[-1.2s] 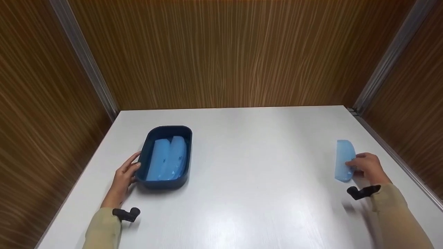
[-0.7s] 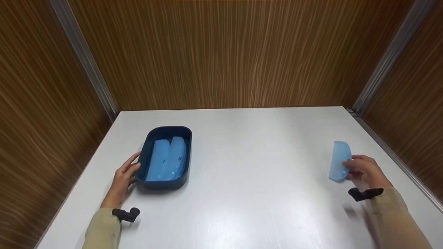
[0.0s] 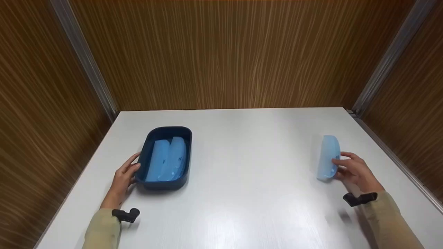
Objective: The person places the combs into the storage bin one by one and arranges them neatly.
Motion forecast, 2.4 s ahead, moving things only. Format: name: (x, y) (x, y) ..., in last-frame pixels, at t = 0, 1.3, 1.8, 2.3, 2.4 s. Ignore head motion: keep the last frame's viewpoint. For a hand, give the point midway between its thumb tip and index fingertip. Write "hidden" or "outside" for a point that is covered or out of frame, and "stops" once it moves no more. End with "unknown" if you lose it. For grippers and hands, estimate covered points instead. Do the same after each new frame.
light blue comb: (329, 158) (303, 153) (292, 153) (283, 153) (280, 154)
right hand: (340, 156) (313, 151) (302, 150) (293, 150) (290, 151)

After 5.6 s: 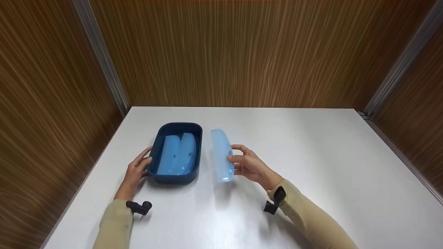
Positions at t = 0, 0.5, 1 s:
light blue comb: (222, 155) (215, 154) (206, 153)
right hand: (233, 151) (225, 150) (216, 149)

